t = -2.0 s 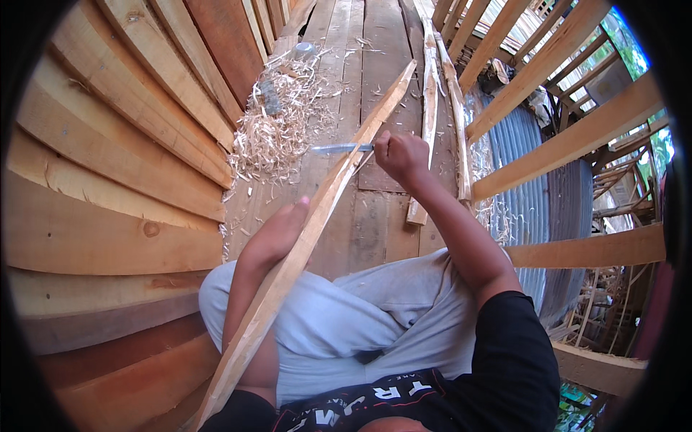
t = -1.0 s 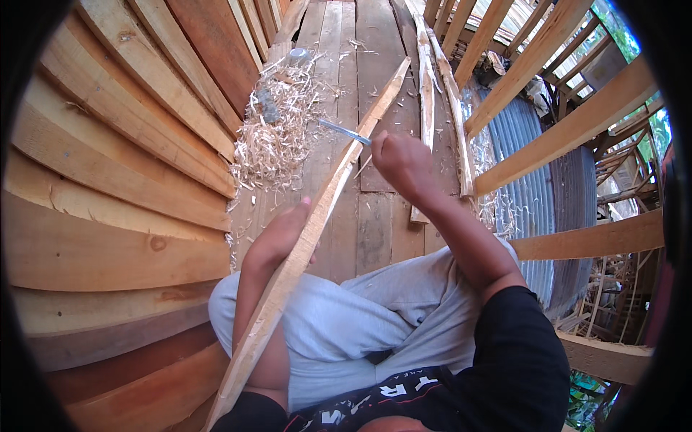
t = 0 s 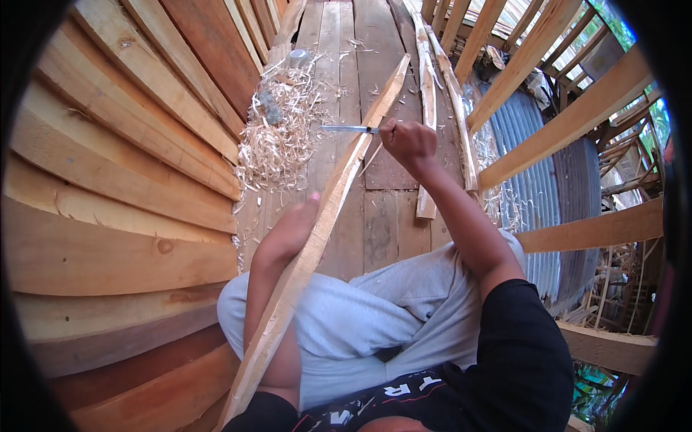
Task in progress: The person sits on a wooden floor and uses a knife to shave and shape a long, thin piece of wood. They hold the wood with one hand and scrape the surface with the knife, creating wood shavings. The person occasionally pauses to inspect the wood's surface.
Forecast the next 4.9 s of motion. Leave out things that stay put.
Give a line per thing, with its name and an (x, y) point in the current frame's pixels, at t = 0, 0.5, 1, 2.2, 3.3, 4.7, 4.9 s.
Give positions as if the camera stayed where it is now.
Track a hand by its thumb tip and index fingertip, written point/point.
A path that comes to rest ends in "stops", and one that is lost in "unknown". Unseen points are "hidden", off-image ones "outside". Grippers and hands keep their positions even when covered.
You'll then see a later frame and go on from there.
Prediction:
knife with dark handle: (363, 130) (365, 127) hidden (372, 133) (363, 127) (381, 109) (371, 112)
right hand: (391, 120)/(400, 139) (396, 119)/(401, 131) (428, 107)/(435, 126) (385, 136)/(393, 156) (377, 133)/(392, 143) (397, 113)/(392, 131) (378, 119)/(388, 136)

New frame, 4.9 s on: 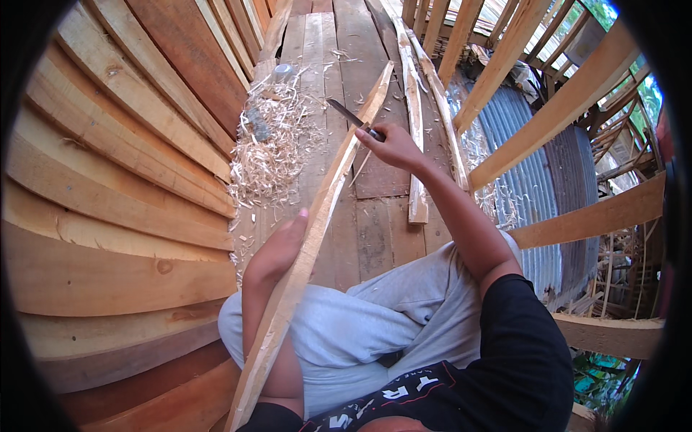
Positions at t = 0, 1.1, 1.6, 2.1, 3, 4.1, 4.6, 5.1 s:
knife with dark handle: (358, 122) (369, 100) (331, 169) (343, 152) (367, 136) (370, 140) (365, 133) (354, 145)
right hand: (364, 130)/(376, 145) (377, 116)/(376, 119) (357, 150)/(372, 168) (361, 148)/(376, 168) (384, 130)/(394, 147) (380, 139)/(384, 159) (377, 135)/(390, 150) (375, 143)/(378, 151)

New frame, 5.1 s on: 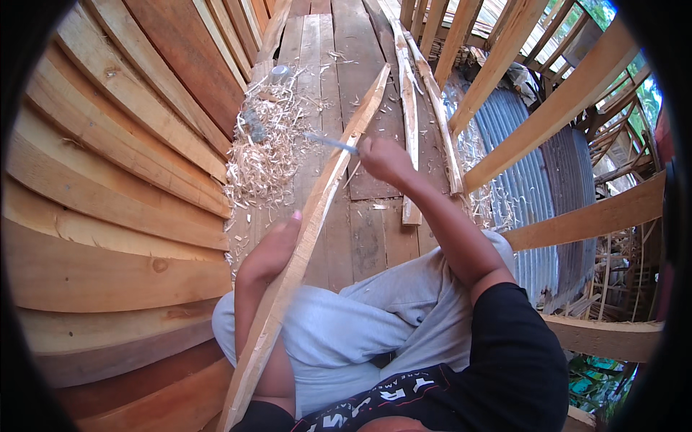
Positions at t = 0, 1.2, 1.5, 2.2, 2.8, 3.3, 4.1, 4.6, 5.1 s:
knife with dark handle: (346, 147) (352, 123) (356, 127) (352, 127) (353, 127) (354, 127) (362, 146) (346, 150) (333, 166)
right hand: (366, 145)/(370, 154) (365, 129)/(374, 134) (373, 127)/(373, 140) (353, 135)/(371, 150) (427, 115)/(417, 129) (366, 124)/(373, 144) (379, 156)/(389, 164) (356, 157)/(365, 168) (354, 158)/(367, 179)

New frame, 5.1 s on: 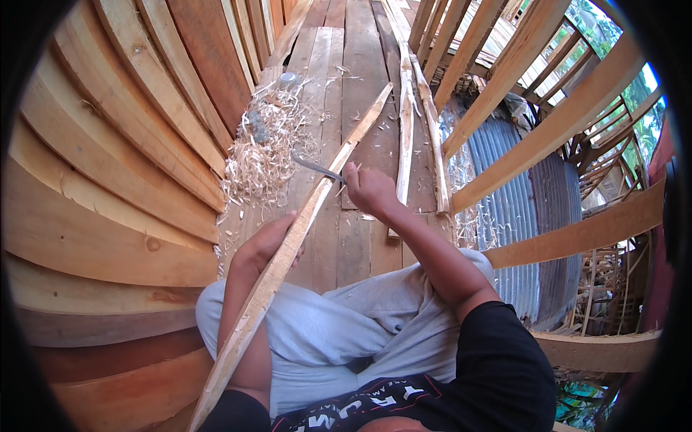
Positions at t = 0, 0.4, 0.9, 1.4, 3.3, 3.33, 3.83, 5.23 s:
knife with dark handle: (330, 173) (342, 165) (334, 172) (327, 180) (346, 162) (344, 161) (346, 161) (354, 151)
right hand: (350, 168)/(360, 189) (361, 154)/(367, 171) (405, 151)/(406, 159) (354, 167)/(361, 186) (363, 155)/(367, 172) (361, 156)/(366, 174) (366, 151)/(372, 169) (367, 150)/(373, 161)

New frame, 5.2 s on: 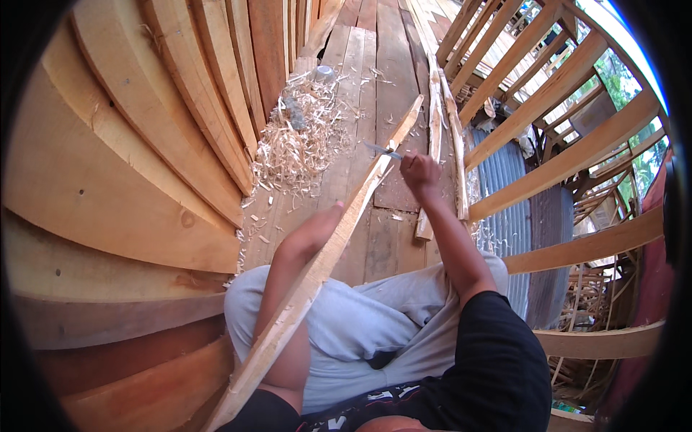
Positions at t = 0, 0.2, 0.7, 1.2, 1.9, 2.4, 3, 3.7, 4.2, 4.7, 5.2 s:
long tapered wooden stick: (325, 257) (325, 259) (331, 253) (328, 253) (326, 254) (304, 264) (313, 273) (341, 243) stops
knife with dark handle: (390, 153) (389, 154) (377, 167) (379, 177) (409, 173) (431, 170) (399, 151) (396, 151) (396, 152) (396, 156) (387, 157)
left hand: (339, 203)/(346, 230) (344, 199)/(350, 228) (340, 202)/(348, 231) (340, 200)/(345, 228) (351, 200)/(358, 219) (353, 192)/(364, 211) (365, 201)/(369, 221) (364, 230)/(350, 238) stops
right hand: (404, 154)/(407, 166) (415, 153)/(416, 168) (402, 155)/(403, 170) (405, 159)/(409, 172) (458, 168)/(454, 183) (426, 174)/(427, 181) (411, 159)/(402, 175) (412, 154)/(410, 172) (404, 158)/(406, 178) (404, 159)/(403, 179) (400, 162)/(397, 183)

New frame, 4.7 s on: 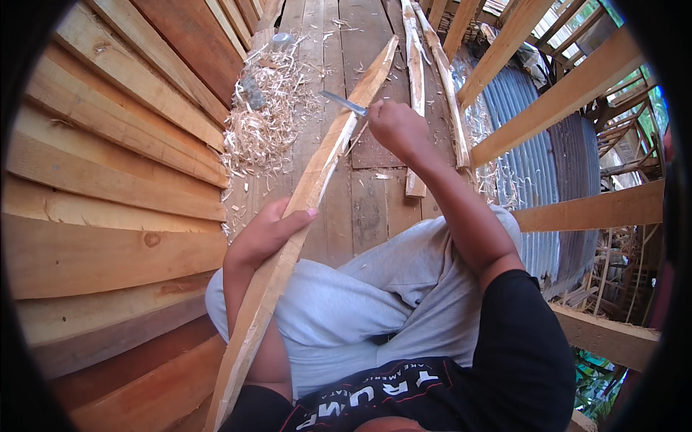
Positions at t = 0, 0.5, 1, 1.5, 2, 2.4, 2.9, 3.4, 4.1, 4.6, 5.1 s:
long tapered wooden stick: (297, 224) (295, 227) (288, 229) (277, 228) (273, 225) (275, 223) (283, 226) (279, 227) (285, 217) (288, 218) (291, 216)
knife with dark handle: (357, 109) (347, 113) (324, 133) (328, 119) (346, 99) (344, 100) (337, 129) (338, 118) (348, 99) (362, 96) (358, 100)
left hand: (316, 212)/(314, 216) (313, 208)/(308, 222) (302, 197)/(317, 207) (286, 185)/(316, 199) (284, 179)/(314, 198) (285, 181)/(313, 200) (296, 180)/(318, 204) (295, 179)/(316, 204) (291, 179)/(315, 205) (296, 183)/(315, 209) (295, 184)/(314, 209)
right hand: (365, 112)/(373, 133) (361, 116)/(368, 140) (356, 119)/(366, 144) (362, 110)/(365, 138) (364, 97)/(372, 126) (365, 107)/(371, 118) (358, 116)/(367, 141) (365, 105)/(373, 127) (366, 96)/(375, 120) stops

